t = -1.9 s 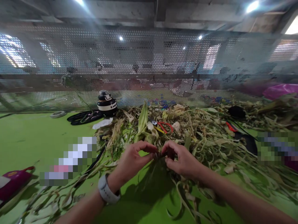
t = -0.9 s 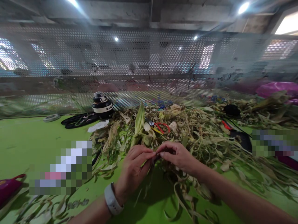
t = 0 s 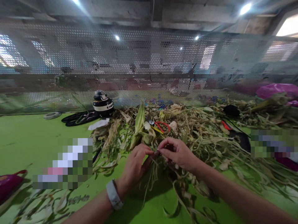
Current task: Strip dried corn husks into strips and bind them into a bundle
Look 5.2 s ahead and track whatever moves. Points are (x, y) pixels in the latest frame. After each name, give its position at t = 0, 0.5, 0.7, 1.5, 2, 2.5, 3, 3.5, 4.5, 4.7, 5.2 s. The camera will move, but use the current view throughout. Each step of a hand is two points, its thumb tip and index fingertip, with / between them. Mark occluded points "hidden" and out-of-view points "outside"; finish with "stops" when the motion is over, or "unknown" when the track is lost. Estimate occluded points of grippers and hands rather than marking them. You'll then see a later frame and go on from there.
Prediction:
bundle of corn husk strips: (155, 160) (155, 160) (155, 159) (158, 163) (157, 162) (156, 161) (161, 168) (162, 167) (160, 172) (160, 174) (160, 182)
left hand: (153, 156)/(153, 156) (153, 156)/(153, 157) (153, 155)/(154, 156) (155, 156)/(152, 161) (154, 154)/(153, 162) (154, 153)/(150, 160) (160, 169)/(159, 169) (159, 169)/(160, 166) (158, 169)/(161, 168) (158, 172)/(162, 170) (159, 180)/(162, 171)
right hand: (159, 151)/(161, 150) (161, 152)/(159, 151) (164, 152)/(160, 151) (165, 147)/(166, 149) (164, 152)/(166, 155) (163, 147)/(164, 151) (162, 146)/(165, 150) (163, 147)/(164, 152) (161, 167)/(162, 168) (161, 172)/(160, 172) (164, 194)/(160, 195)

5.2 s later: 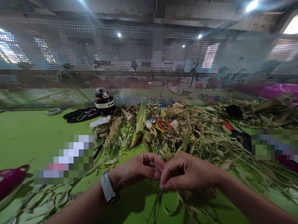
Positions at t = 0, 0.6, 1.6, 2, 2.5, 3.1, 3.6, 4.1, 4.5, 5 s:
bundle of corn husk strips: (161, 180) (164, 161) (161, 157) (162, 159) (160, 159) (160, 158) (161, 157) (157, 157) (157, 157) (156, 155)
left hand: (161, 179)/(164, 170) (162, 165)/(165, 161) (157, 161)/(162, 151) (160, 158)/(158, 146) (163, 158)/(159, 159) (160, 152)/(158, 151) (165, 158)/(164, 158) (156, 158)/(157, 157) (152, 156)/(153, 157) (157, 149)/(153, 153)
right hand: (166, 192)/(162, 193) (169, 167)/(164, 161) (168, 160)/(167, 164) (167, 155)/(164, 155) (165, 155)/(162, 156) (165, 157)/(165, 158) (166, 157)/(166, 158) (164, 158)/(164, 156) (167, 157)/(168, 161) (166, 156)/(167, 157)

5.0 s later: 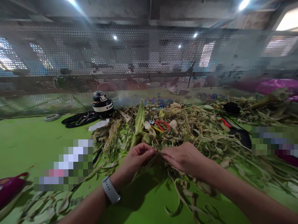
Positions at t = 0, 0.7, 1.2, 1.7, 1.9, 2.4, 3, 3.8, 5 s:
bundle of corn husk strips: (155, 156) (154, 153) (156, 155) (158, 161) (156, 160) (137, 132) (139, 132) (140, 139) (140, 141)
black-handled scissors: hidden hidden hidden hidden hidden hidden (175, 144) (179, 147) (186, 130)
left hand: (156, 150)/(152, 154) (153, 150)/(150, 154) (155, 152)/(151, 156) (161, 155)/(164, 170) (158, 156)/(159, 165) (138, 136)/(136, 134) (141, 140)/(137, 134) (151, 147)/(150, 142) (151, 148)/(152, 145)
right hand: (166, 157)/(166, 157) (166, 146)/(169, 153) (162, 149)/(167, 156) (162, 155)/(167, 163) (163, 157)/(165, 164) (171, 133)/(178, 141) (181, 147)/(181, 146) (188, 152)/(185, 147) (195, 135)/(190, 133)

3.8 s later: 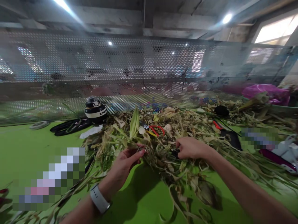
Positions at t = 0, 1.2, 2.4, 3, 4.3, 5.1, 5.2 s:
bundle of corn husk strips: (134, 144) (133, 147) (136, 146) (137, 144) (129, 137) (131, 138) (132, 137)
black-handled scissors: (173, 151) (180, 133) (197, 113) (166, 149) (156, 154) (155, 151) (155, 151)
left hand: (145, 152)/(144, 147) (145, 153)/(146, 151) (147, 154)/(147, 156) (146, 152)/(148, 150) (139, 146)/(140, 140) (142, 148)/(143, 143) (143, 149)/(144, 143)
right hand: (181, 155)/(179, 150) (188, 138)/(184, 136) (190, 118)/(193, 113) (164, 155)/(168, 153) (158, 164)/(166, 162) (156, 162)/(165, 158) (155, 162)/(165, 158)

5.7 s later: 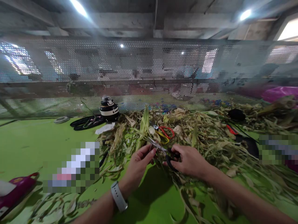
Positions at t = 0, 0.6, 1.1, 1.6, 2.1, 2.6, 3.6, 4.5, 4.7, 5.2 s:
bundle of corn husk strips: (147, 138) (147, 138) (146, 138) (146, 138) (147, 139) (148, 141) hidden (164, 150) (163, 148) (159, 149)
black-handled scissors: (165, 151) (166, 151) (170, 156) (170, 155) (170, 155) (169, 158) (172, 148) (169, 150) stops
left hand: (158, 151)/(158, 146) (157, 152)/(158, 146) (154, 149)/(155, 146) (153, 147)/(154, 142) (154, 148)/(155, 144) (156, 151)/(158, 148) unknown
right hand: (168, 162)/(173, 156) (171, 159)/(176, 158) (169, 166)/(178, 165) (170, 164)/(178, 167) (170, 164)/(179, 168) (168, 166)/(177, 167) (177, 155)/(176, 150) (173, 153)/(168, 150) (171, 159)/(167, 158) (165, 163)/(166, 165)

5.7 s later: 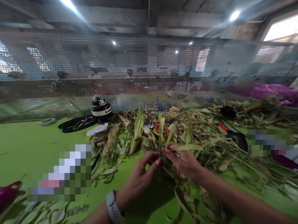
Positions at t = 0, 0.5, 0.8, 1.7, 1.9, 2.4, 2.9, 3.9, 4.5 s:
bundle of corn husk strips: (162, 148) (164, 152) (161, 157) (154, 154) (155, 154) (156, 163) (154, 156) (156, 159) (156, 156)
left hand: (160, 162)/(163, 162) (157, 161)/(160, 156) (159, 161)/(161, 167) (155, 153)/(154, 152) (154, 153)/(153, 152) (163, 170)/(161, 175) (154, 153)/(155, 155) (162, 159)/(162, 165) (160, 159)/(159, 159)
right hand: (163, 150)/(166, 159) (168, 141)/(172, 152) (165, 154)/(165, 157) (162, 173)/(158, 173) (166, 165)/(157, 155) (160, 157)/(164, 157) (161, 163)/(164, 165) (148, 198)/(144, 202) (164, 151)/(164, 155)

